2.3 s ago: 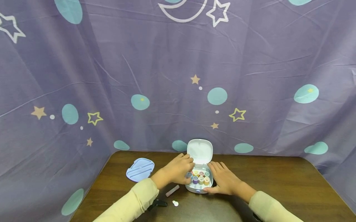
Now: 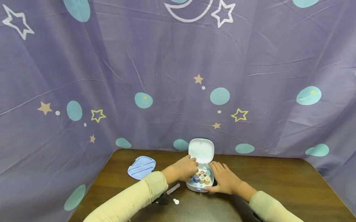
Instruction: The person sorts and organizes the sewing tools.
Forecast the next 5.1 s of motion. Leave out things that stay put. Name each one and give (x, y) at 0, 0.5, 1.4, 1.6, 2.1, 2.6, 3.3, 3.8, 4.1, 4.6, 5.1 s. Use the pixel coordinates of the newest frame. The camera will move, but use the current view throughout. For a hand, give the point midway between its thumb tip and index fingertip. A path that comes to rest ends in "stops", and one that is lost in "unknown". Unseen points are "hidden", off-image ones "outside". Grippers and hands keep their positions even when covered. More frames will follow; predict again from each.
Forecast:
light blue divider tray: (141, 168) (141, 168) (141, 168) (144, 169) (143, 168) (142, 168) (143, 168) (149, 168) (150, 169) (150, 169) (154, 167)
left hand: (187, 177) (187, 175) (155, 161) (146, 165) (136, 169) (135, 165) (142, 166) (148, 171) (148, 171) (146, 171) (151, 168)

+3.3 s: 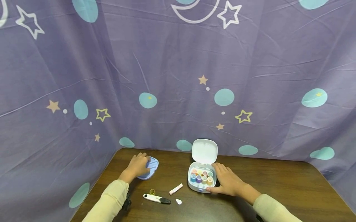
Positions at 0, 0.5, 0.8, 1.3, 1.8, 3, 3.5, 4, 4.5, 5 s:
light blue divider tray: (146, 168) (152, 168) (153, 168) (153, 169) (157, 167) (203, 174) (203, 176) stops
left hand: (145, 166) (151, 171) (151, 171) (149, 171) (154, 168) (199, 173) (199, 175) (199, 176) (200, 178) (200, 179)

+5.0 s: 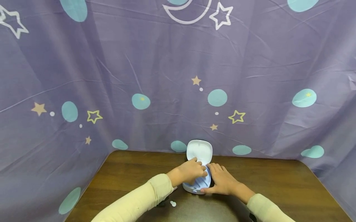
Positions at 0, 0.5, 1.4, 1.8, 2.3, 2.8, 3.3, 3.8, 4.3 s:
white and black thread snips: (152, 201) (152, 201) (152, 201) (152, 201) (152, 201) (153, 200) (155, 200) (157, 200) (168, 186)
left hand: (195, 180) (195, 179) (170, 168) (158, 177) (155, 196) (148, 202) (150, 200) (151, 201) (162, 187)

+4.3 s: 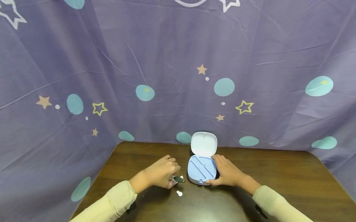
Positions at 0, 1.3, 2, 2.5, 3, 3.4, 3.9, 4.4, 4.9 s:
white and black thread snips: (173, 178) (202, 169) stops
left hand: (168, 179) (198, 167) (200, 168) (200, 168) (198, 168) (198, 168) (196, 164) (182, 160) (172, 176)

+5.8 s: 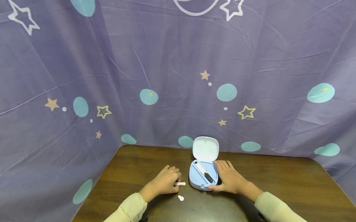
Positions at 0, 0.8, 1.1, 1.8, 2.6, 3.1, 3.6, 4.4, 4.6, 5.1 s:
small pink and white tube: (179, 184) (180, 180) (184, 172) (201, 161) (210, 165) stops
left hand: (173, 185) (174, 180) (178, 172) (196, 161) (204, 165) (205, 166) (207, 165) (198, 157) (184, 152) (160, 166)

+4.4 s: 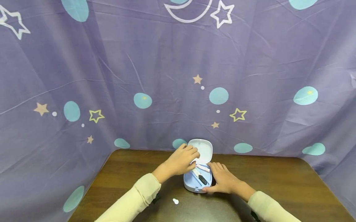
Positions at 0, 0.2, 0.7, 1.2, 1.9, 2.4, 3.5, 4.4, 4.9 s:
gold thimble ring: hidden (150, 190) (150, 190) (150, 190) (152, 192) (162, 180) hidden hidden hidden
left hand: (192, 160) (178, 155) (154, 170) (148, 188) (149, 190) (159, 180) (198, 168) (204, 172) (204, 172)

